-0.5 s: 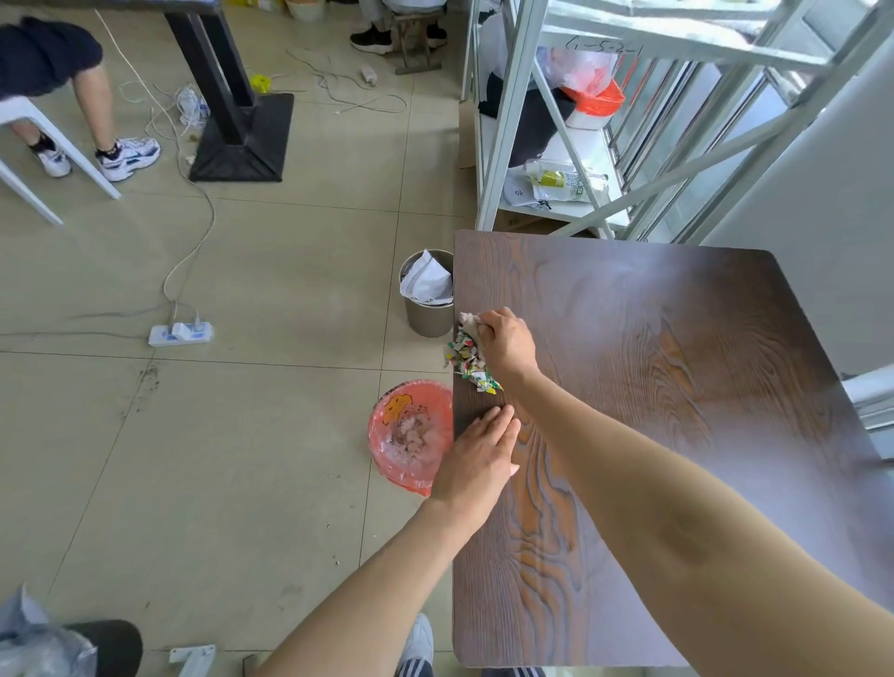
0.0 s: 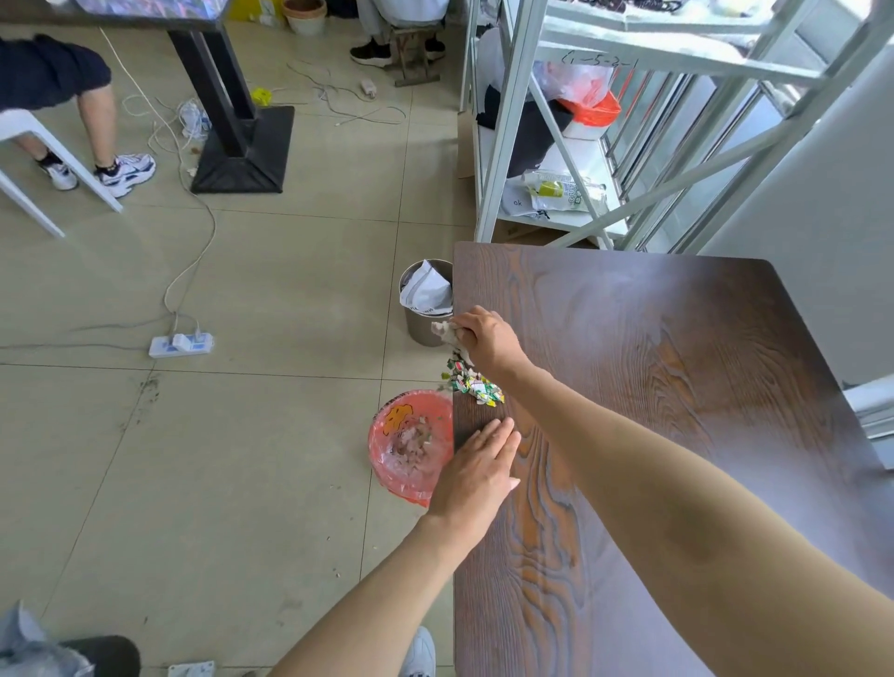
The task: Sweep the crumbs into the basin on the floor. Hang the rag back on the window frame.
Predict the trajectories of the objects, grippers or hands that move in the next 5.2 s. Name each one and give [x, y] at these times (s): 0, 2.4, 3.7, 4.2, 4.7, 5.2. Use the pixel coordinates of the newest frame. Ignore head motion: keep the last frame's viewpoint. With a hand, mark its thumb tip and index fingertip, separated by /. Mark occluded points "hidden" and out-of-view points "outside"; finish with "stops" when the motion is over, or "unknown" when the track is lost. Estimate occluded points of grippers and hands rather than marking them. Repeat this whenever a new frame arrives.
small pinkish-grey rag: [448, 331] [417, 369] [460, 358] [461, 361] [509, 374] [738, 381]
pile of colorful crumbs: [472, 381] [414, 452] [414, 452] [414, 452] [414, 452] hidden
left hand: [513, 499]/[512, 443] [505, 466]/[507, 439] [406, 380]/[418, 374] [463, 338]/[459, 361] [472, 356]/[493, 340] [742, 357]/[747, 348]
right hand: [466, 329]/[455, 333] [420, 351]/[430, 359] [490, 340]/[478, 341] [476, 334]/[471, 347] [536, 346]/[524, 348] [755, 385]/[757, 402]

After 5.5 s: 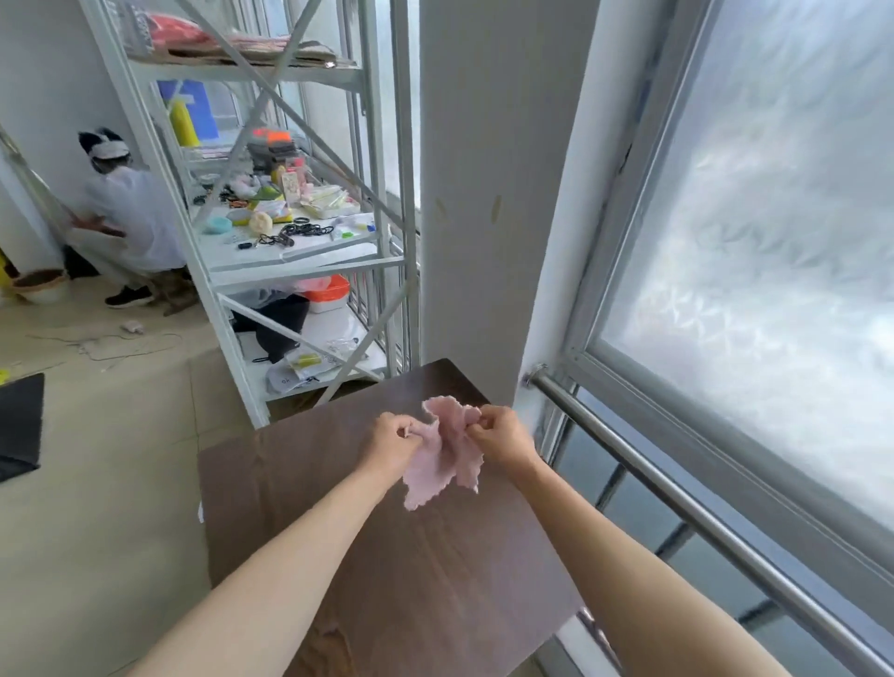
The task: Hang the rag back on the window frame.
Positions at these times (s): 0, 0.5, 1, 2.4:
small pinkish-grey rag: [443, 449] [569, 366] [574, 400] [565, 396]
left hand: [413, 442]/[429, 442] [534, 365]/[539, 363] [561, 417]/[562, 412] [541, 452]/[541, 436]
right hand: [478, 431]/[474, 440] [620, 378]/[595, 368] [607, 393]/[600, 393] [581, 419]/[578, 394]

